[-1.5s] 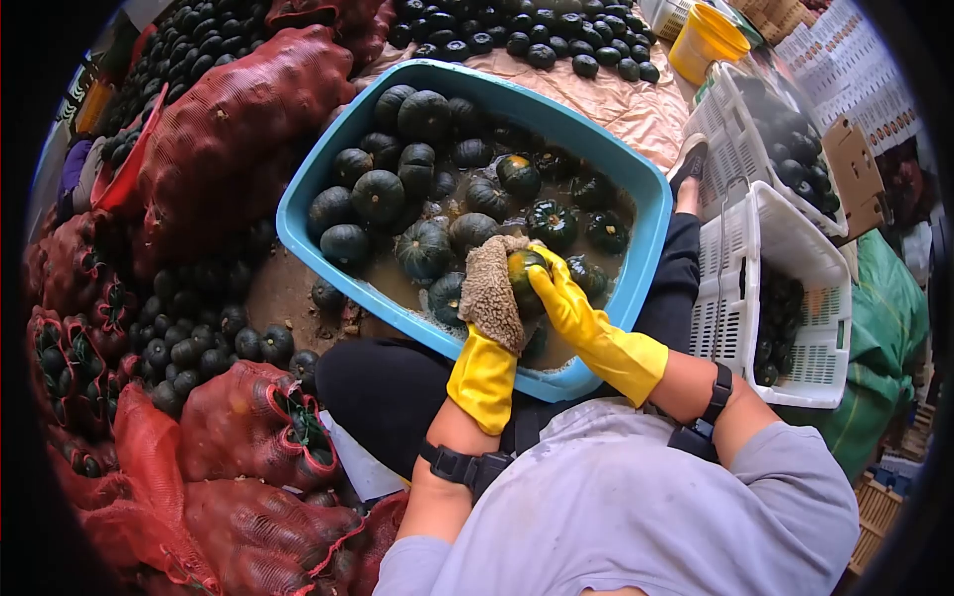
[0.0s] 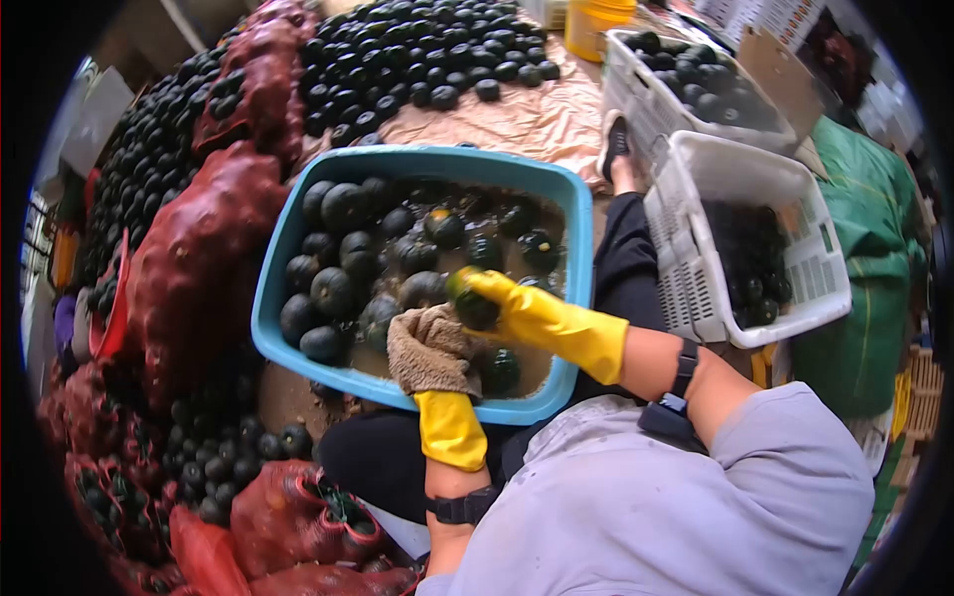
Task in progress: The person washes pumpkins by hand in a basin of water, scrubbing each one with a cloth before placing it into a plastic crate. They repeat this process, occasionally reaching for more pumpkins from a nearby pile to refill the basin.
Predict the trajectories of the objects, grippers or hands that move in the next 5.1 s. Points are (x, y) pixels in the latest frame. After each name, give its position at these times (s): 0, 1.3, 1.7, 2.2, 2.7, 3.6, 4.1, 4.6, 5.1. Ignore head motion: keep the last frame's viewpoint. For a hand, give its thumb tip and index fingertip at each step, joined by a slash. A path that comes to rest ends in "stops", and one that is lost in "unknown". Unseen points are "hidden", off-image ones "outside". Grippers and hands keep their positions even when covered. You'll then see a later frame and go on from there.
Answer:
beige scrubbing cloth: (429, 349) (429, 345) (418, 358) (461, 330) (455, 334) (427, 355) (436, 354) (443, 354) (431, 354)
dark green pumpkin with yellow spot: (474, 299) (478, 348) (463, 346) (467, 300) (464, 281) (469, 337) (465, 322) (459, 310) (490, 320)
left hand: (428, 315)/(431, 314) (442, 302)/(449, 306) (457, 316)/(453, 310) (461, 298)/(459, 282) (459, 300)/(457, 285) (492, 337)/(450, 306) (485, 325)/(449, 303) (488, 313)/(440, 290) (432, 314)/(449, 309)
right hand: (472, 283)/(457, 282) (477, 364)/(456, 303) (462, 334)/(449, 287) (463, 316)/(437, 280) (457, 307)/(448, 261) (470, 338)/(453, 300) (464, 316)/(460, 293) (462, 308)/(469, 260) (514, 274)/(460, 307)

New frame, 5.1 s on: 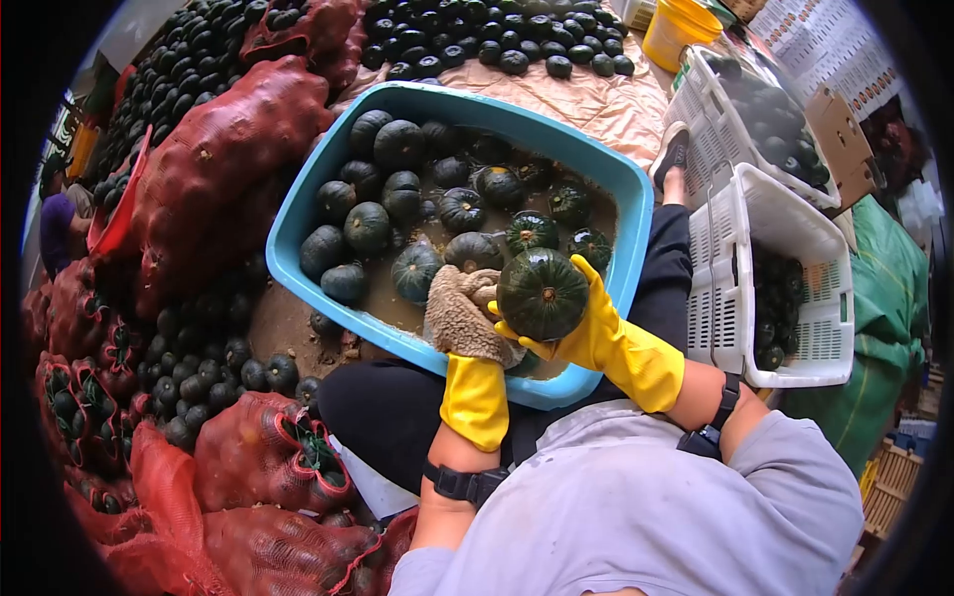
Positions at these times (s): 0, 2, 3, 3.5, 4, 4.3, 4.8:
beige scrubbing cloth: (464, 314) (453, 304) (477, 292) (460, 313) (464, 312) (460, 317) (468, 308)
dark green pumpkin: hidden (516, 268) (520, 304) (514, 300) (504, 280) (499, 289) (528, 310)
left hand: (476, 273)/(493, 272) (499, 267)/(498, 267) (502, 270)/(497, 261) (471, 267)/(473, 253) (505, 271)/(488, 254) (523, 286)/(498, 249) (513, 289)/(503, 257)
right hand: (577, 252)/(513, 272) (511, 294)/(496, 241) (507, 304)/(495, 267) (522, 289)/(505, 251) (504, 273)/(501, 250) (497, 280)/(501, 239) (548, 266)/(508, 280)

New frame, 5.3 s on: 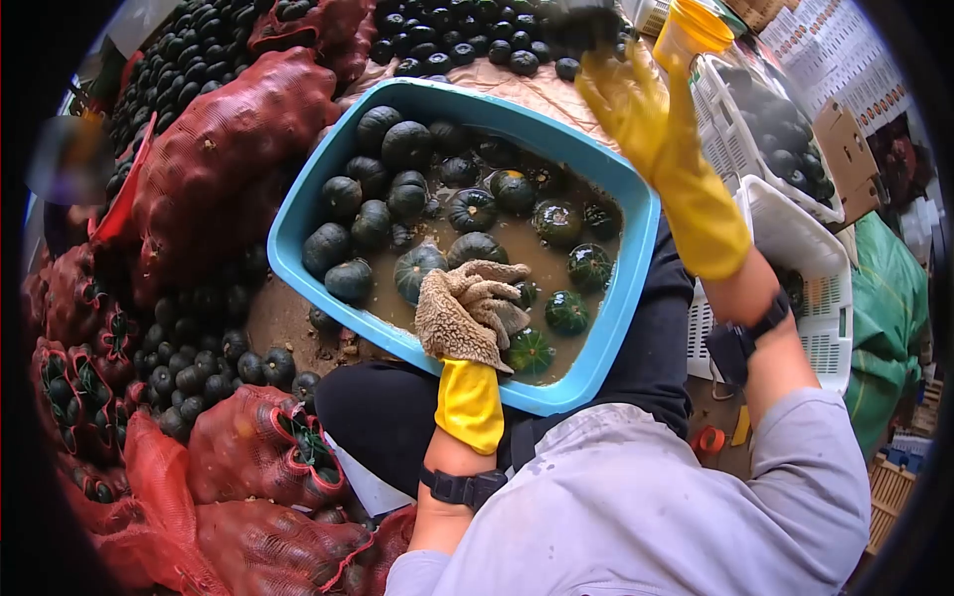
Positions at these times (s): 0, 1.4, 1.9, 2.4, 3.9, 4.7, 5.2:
green pumpkin with orange patch: hidden (518, 282) (516, 298) (510, 307) (528, 308) (546, 303) (534, 255)
left hand: (454, 265)/(501, 271) (527, 293)/(490, 245) (500, 277)/(487, 252) (472, 268)/(486, 264) (524, 299)/(504, 263) (495, 291)/(500, 286) (473, 269)/(486, 270)
right hand: (584, 166)/(575, 124) (512, 282)/(507, 247) (511, 317)/(505, 252) (513, 322)/(509, 263) (527, 302)/(527, 257) (561, 266)/(526, 277) (517, 279)/(512, 242)

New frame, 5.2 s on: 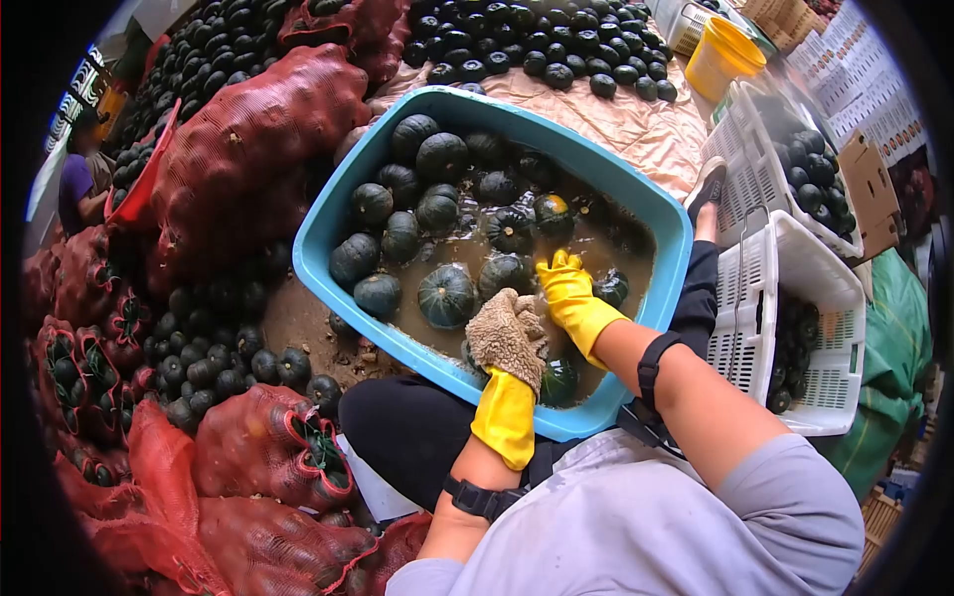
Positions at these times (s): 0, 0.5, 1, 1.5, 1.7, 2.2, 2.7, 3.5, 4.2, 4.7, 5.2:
beige scrubbing cloth: (507, 337) (501, 348) (529, 359) (513, 338) (507, 339) (501, 330) (489, 339) (502, 344) (502, 335) (518, 340) (502, 343)
striped dark green pumpkin: hidden hidden (513, 304) (541, 301) (531, 321) (535, 315) (542, 331) (549, 336) (570, 270) (557, 279) (540, 331)
left hand: (504, 292)/(517, 293) (508, 306)/(524, 312) (565, 339)/(564, 322) (574, 301)/(564, 279) (567, 297)/(556, 281) (543, 303)/(526, 279) (560, 339)/(530, 295) (551, 330)/(529, 307) (515, 285)/(504, 307) (580, 330)/(562, 292) (540, 300)/(531, 268)
right hand: (544, 300)/(542, 262) (552, 127)/(536, 106) (502, 324)/(493, 287) (523, 313)/(534, 264) (518, 323)/(527, 276) (519, 314)/(518, 286) (543, 345)/(531, 290) (545, 353)/(560, 294) (551, 278)/(555, 251) (541, 282)/(552, 251) (535, 317)/(528, 282)

